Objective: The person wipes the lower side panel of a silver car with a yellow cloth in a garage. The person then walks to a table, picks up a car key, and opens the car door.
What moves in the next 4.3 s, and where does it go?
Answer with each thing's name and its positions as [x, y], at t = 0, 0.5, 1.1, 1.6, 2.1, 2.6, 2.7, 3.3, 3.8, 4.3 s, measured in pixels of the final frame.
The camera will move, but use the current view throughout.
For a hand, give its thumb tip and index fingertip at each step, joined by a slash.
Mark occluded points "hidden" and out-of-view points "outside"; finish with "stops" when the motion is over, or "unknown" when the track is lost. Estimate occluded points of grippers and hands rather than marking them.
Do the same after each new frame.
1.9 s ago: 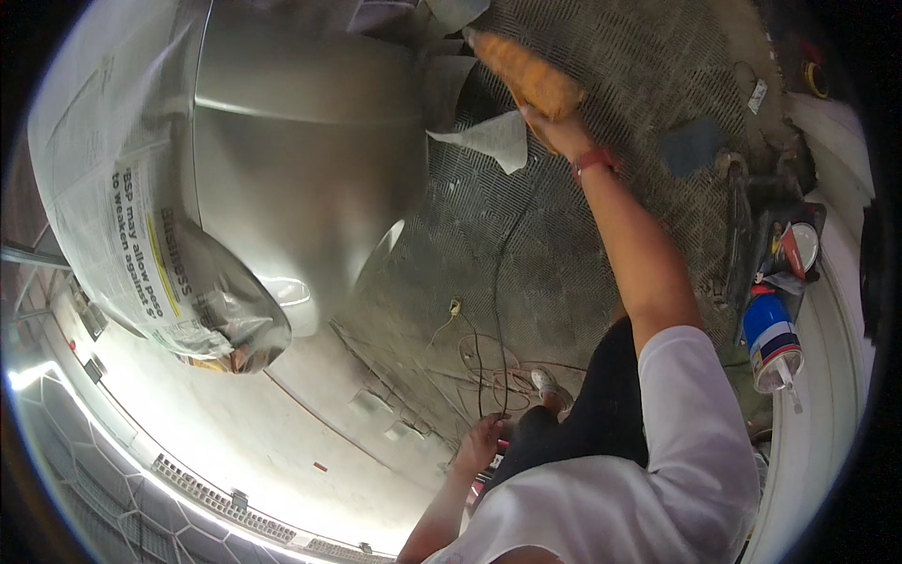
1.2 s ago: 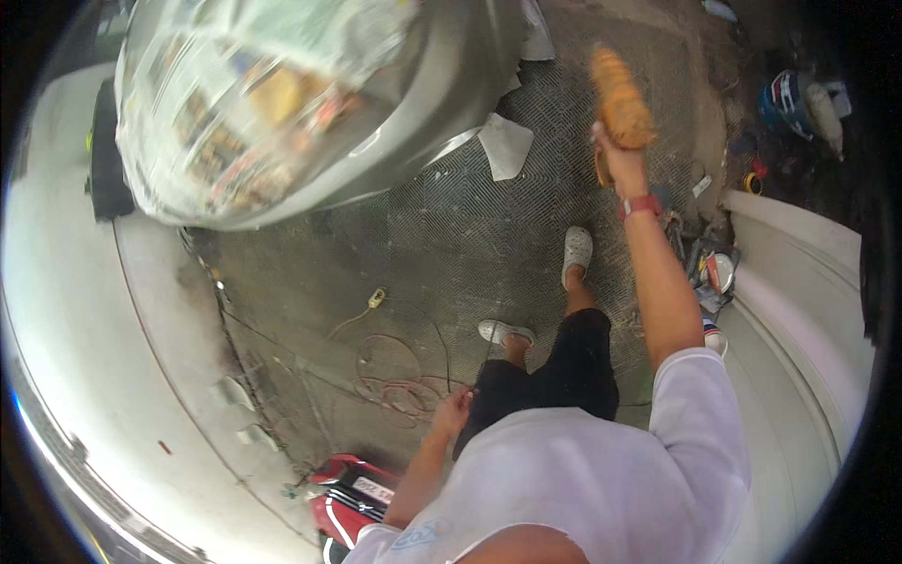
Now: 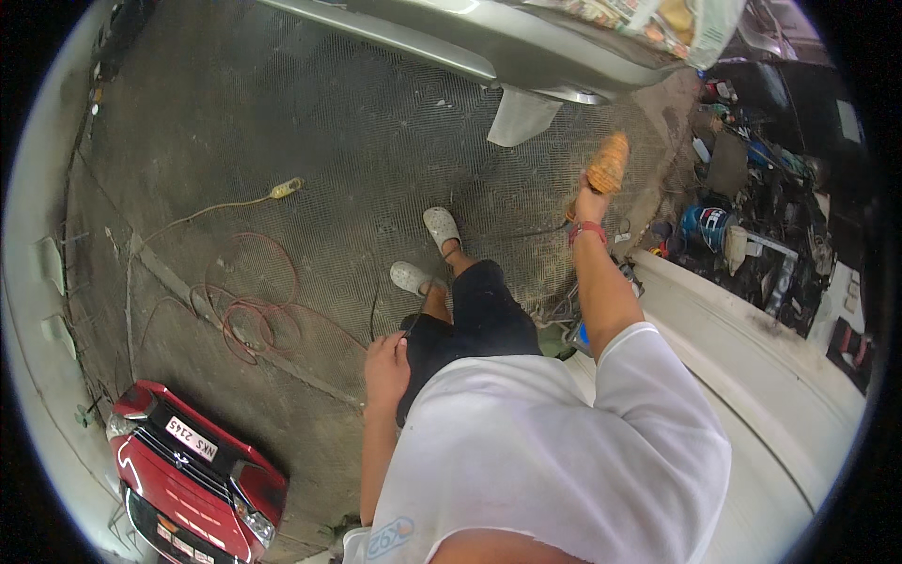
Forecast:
orange heat gun: [607, 165] [434, 133] [472, 131] [277, 59] [415, 95] [198, 26] [191, 26] [342, 94] [370, 93] [289, 20]
black power cord: [374, 310] [362, 301] [265, 235] [112, 193] [112, 172] [114, 131] [119, 130] [145, 152] [147, 227] [126, 195]
left hand: [400, 342]/[399, 334] [403, 333]/[402, 322] [319, 285]/[314, 267] [124, 244]/[118, 225] [127, 205]/[125, 186] [104, 173]/[103, 159] [108, 171]/[107, 157] [145, 182]/[147, 171] [139, 256]/[138, 246] [113, 232]/[113, 223]
right hand: [577, 170]/[594, 170] [444, 157]/[451, 142] [456, 140]/[472, 134] [267, 89]/[284, 72] [377, 96]/[404, 100] [187, 43]/[199, 30] [184, 41]/[198, 28] [329, 106]/[349, 99] [331, 96]/[353, 100] [266, 56]/[283, 47]

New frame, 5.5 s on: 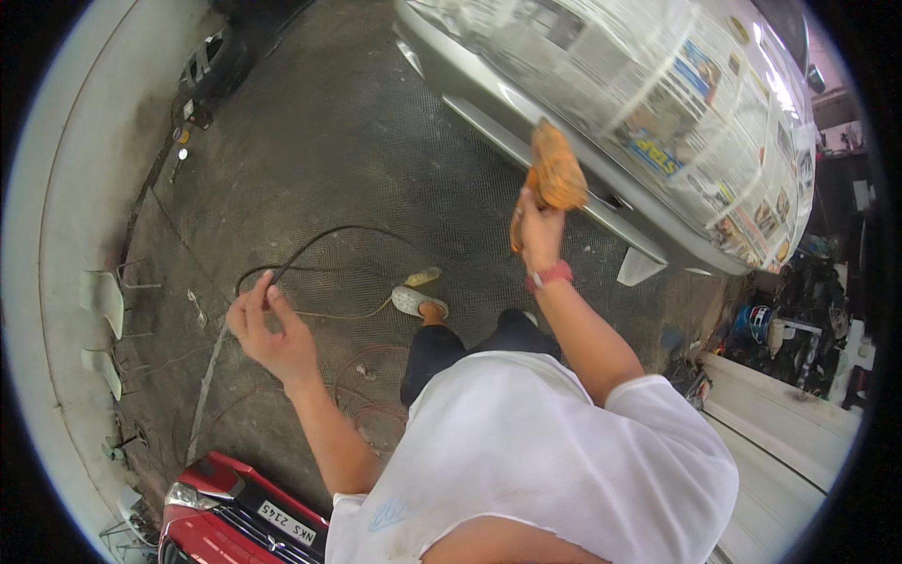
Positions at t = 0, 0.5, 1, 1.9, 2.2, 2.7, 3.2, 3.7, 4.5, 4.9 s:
orange heat gun: [555, 168] [475, 142] [423, 126] [355, 44] outside [329, 80] [295, 14] [382, 146] [355, 27] [393, 123]
black power cord: [289, 262] [193, 196] [206, 142] [238, 127] [227, 128] [233, 116] [232, 119] [238, 133] [239, 127] [242, 117]
left hand: [272, 290]/[268, 276] [158, 224]/[156, 211] [181, 169]/[180, 161] [214, 139]/[215, 144] [202, 131]/[203, 136] [213, 111]/[215, 116] [202, 116]/[203, 121] [210, 133]/[210, 136] [210, 129]/[210, 134] [227, 113]/[228, 117]
right hand: [523, 191]/[532, 187] [443, 161]/[455, 155] [397, 131]/[418, 135] [335, 41]/[349, 47] [295, 4]/outside [320, 72]/[329, 83] [281, 24]/[302, 22] [359, 130]/[372, 141] [323, 33]/[342, 34] [379, 101]/[386, 118]

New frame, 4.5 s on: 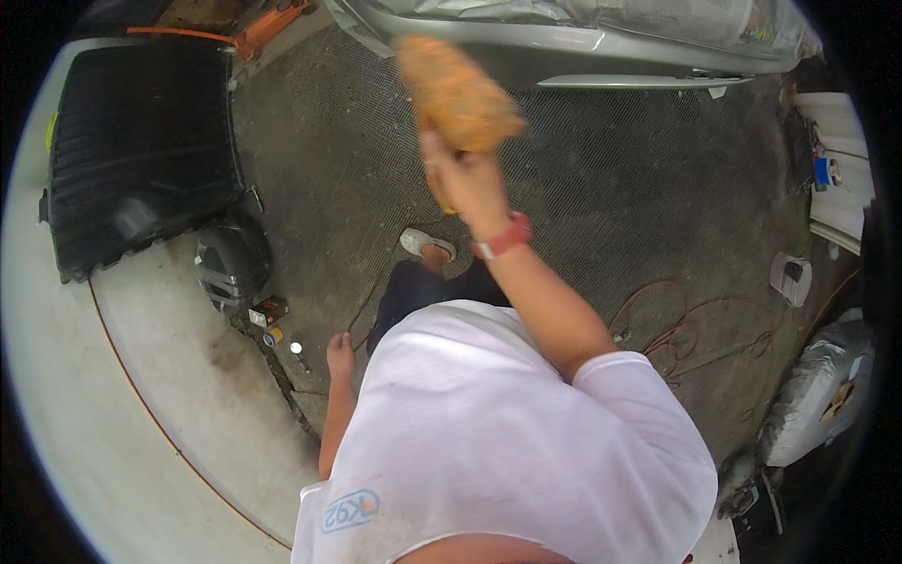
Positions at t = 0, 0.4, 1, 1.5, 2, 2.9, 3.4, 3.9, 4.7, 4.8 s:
orange heat gun: [457, 99] [645, 178] [267, 53] [329, 115] [359, 146] [309, 72] [429, 147] [322, 68] [344, 118] [325, 83]
black power cord: [366, 299] [360, 290] [309, 277] [295, 267] [293, 248] [291, 248] [320, 234] [327, 232] [323, 253] [321, 253]
left hand: [346, 333]/[347, 335] [344, 304]/[346, 304] [289, 304]/[297, 306] [267, 281]/[272, 283] [268, 258]/[274, 262] [271, 276]/[277, 281] [294, 267]/[298, 272] [302, 265]/[307, 270] [297, 271]/[301, 276] [296, 271]/[301, 275]
right hand: [428, 142]/[441, 120] [593, 162]/[608, 171] [277, 73]/[284, 48] [335, 137]/[345, 116] [363, 168]/[374, 145] [303, 90]/[317, 76] [409, 150]/[429, 150] [323, 85]/[335, 69] [357, 137]/[361, 113] [340, 106]/[341, 81]

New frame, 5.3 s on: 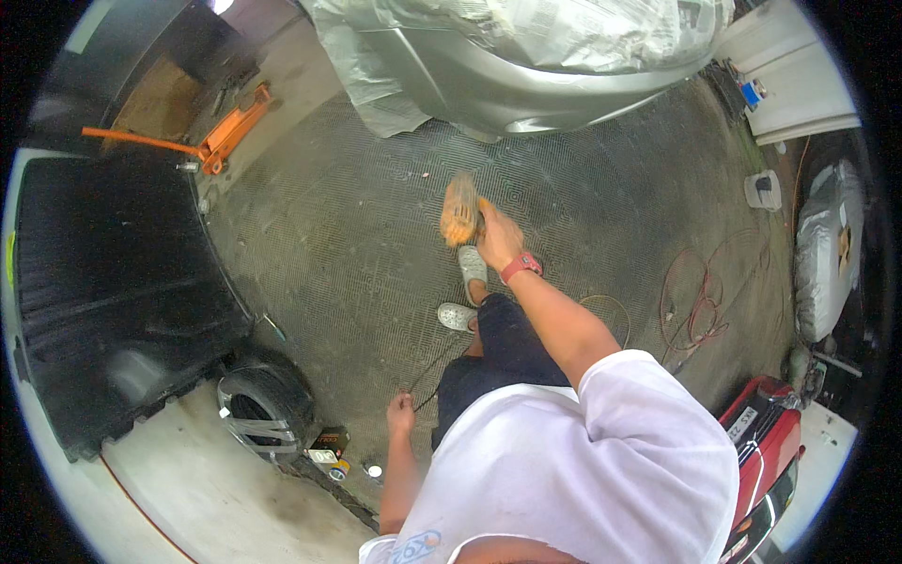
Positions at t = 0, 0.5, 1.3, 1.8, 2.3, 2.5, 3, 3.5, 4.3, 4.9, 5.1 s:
orange heat gun: [459, 211] [606, 178] [746, 128] [579, 196] [591, 189] [638, 192] [484, 205] [588, 178] [644, 158] [714, 94] [726, 85]
black power cord: [433, 364] [440, 384] [550, 305] [501, 341] [532, 315] [526, 306] [456, 345] [534, 301] [586, 247] [649, 176] [668, 162]
left hand: [406, 395]/[406, 395] [419, 386]/[421, 387] [543, 319]/[536, 322] [489, 379]/[481, 379] [522, 343]/[512, 345] [526, 340]/[517, 340] [454, 383]/[445, 385] [529, 337]/[521, 342] [573, 263]/[565, 270] [651, 189]/[640, 194] [673, 171]/[663, 178]
right hand: [483, 229]/[483, 203] [571, 188]/[585, 186] [733, 126]/[733, 129] [566, 220]/[566, 211] [581, 202]/[585, 191] [620, 189]/[619, 190] [477, 221]/[481, 207] [582, 187]/[588, 176] [648, 176]/[642, 168] [713, 102]/[711, 99] [723, 90]/[722, 89]

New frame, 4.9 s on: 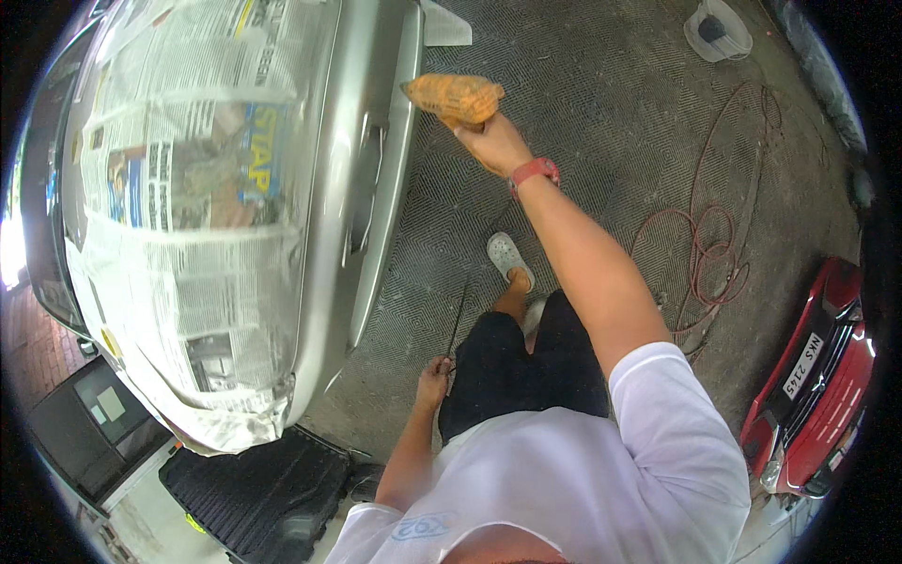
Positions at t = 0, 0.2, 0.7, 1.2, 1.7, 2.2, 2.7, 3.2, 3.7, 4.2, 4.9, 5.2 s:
orange heat gun: [455, 99] [474, 27] [499, 154] outside outside outside hidden outside outside outside outside outside
black power cord: [459, 313] [468, 284] [522, 273] [548, 204] [527, 119] [503, 51] outside outside outside outside outside outside
left hand: [447, 363]/[447, 363] [456, 332]/[457, 336] [517, 304]/[515, 314] [557, 223]/[557, 231] [512, 177]/[516, 183] [512, 62]/[516, 70] outside outside outside outside outside [633, 0]/[637, 17]
right hand: [458, 130]/[462, 109] [472, 54]/[479, 39] [519, 164]/[516, 164] outside outside outside unknown

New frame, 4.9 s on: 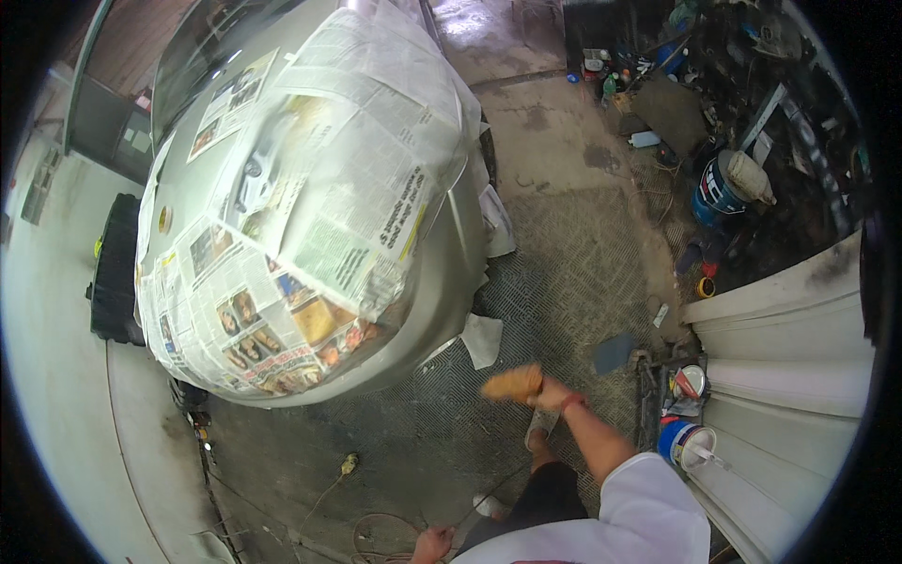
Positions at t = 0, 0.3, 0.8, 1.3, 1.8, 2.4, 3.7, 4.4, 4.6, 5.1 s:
orange heat gun: [514, 385] [575, 267] [371, 452] [362, 473] [459, 436] [264, 442] [230, 440] [211, 426] [185, 411] [204, 461]
black power cord: [476, 505] [477, 519] [440, 563] outside outside [250, 549] [181, 509] [176, 469] [175, 468] [171, 456]
left hand: [456, 533]/[455, 530] [459, 534]/[458, 532] outside outside outside [258, 563]/[256, 558] [184, 521]/[182, 517] [178, 485]/[178, 482] [175, 479]/[176, 476] [173, 472]/[174, 469]
right hand: [527, 401]/[527, 383] [553, 295]/[564, 287] [375, 476]/[379, 458] [372, 491]/[370, 473] [442, 449]/[464, 436] [272, 459]/[273, 450] [233, 456]/[237, 445] [210, 437]/[214, 431] [188, 425]/[191, 417] [205, 451]/[210, 455]

